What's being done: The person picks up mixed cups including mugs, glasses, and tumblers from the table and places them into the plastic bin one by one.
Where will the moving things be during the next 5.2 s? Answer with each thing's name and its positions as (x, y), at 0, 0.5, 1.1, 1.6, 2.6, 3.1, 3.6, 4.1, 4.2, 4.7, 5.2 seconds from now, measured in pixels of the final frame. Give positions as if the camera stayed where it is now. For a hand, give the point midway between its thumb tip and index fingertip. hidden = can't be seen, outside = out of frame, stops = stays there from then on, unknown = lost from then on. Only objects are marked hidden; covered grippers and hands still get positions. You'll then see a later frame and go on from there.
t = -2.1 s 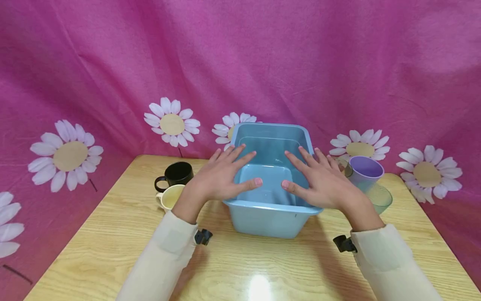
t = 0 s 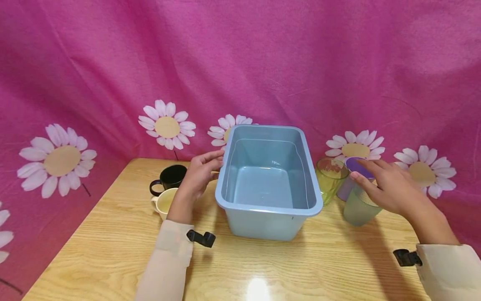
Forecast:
frosted teal plastic cup: (362, 207) (362, 207) (362, 207) (361, 204) (358, 210) (364, 213) (371, 204) (378, 188) (379, 182) (375, 161) (361, 153)
right hand: (352, 167) (358, 182) (357, 192) (356, 193) (353, 200) (358, 201) (365, 192) (365, 178) (365, 173) (358, 153) (343, 144)

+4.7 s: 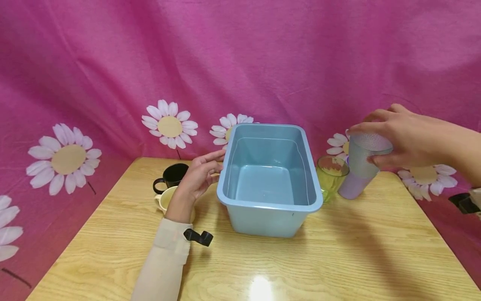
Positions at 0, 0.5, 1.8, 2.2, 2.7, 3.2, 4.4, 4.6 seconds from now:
frosted teal plastic cup: (368, 154) (352, 145) (308, 145) (298, 160) (289, 175) (282, 186) (281, 193) (281, 193)
right hand: (358, 150) (342, 141) (298, 148) (289, 158) (281, 174) (275, 184) (277, 196) (276, 194)

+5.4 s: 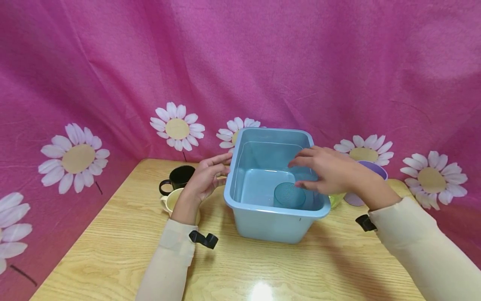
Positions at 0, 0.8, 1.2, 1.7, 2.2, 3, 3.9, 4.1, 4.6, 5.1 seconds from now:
purple plastic cup: (368, 174) (368, 174) (368, 174) (368, 174) (366, 184) (363, 183) (381, 180) (387, 179) (397, 167) (400, 148)
right hand: (294, 176) (338, 162) (357, 161) (363, 165) (358, 172) (357, 172) (374, 169) (379, 167) (388, 154) (385, 135)

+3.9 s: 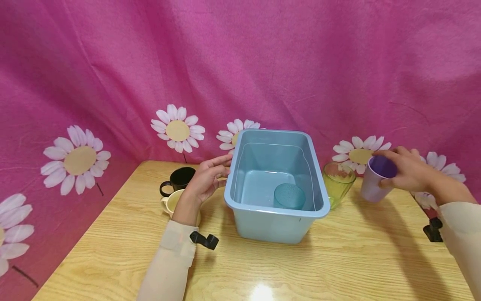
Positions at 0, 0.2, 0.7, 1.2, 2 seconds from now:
purple plastic cup: (378, 179) (384, 177) (392, 165) (392, 146) (360, 133)
right hand: (373, 169) (378, 167) (387, 154) (383, 136) (348, 125)

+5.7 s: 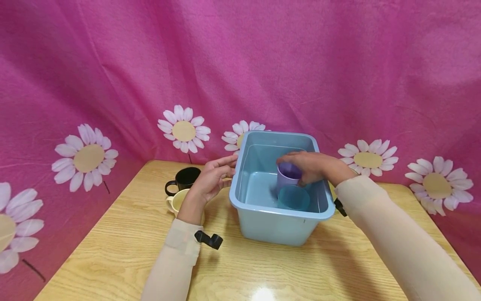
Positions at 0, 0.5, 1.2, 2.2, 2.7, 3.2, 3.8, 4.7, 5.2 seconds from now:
clear yellow-green tumbler: (340, 187) (340, 187) (340, 187) (340, 187) (341, 185) (341, 185) (346, 181) (355, 161) (358, 148)
right hand: (288, 174) (288, 172) (308, 155) (338, 171) (333, 178) (334, 179) (343, 171) (350, 151) (349, 137)

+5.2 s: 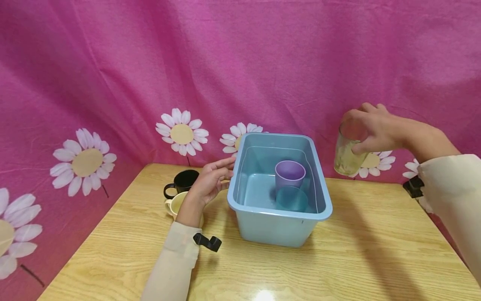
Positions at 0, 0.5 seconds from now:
clear yellow-green tumbler: (350, 149) (340, 135)
right hand: (345, 137) (333, 127)

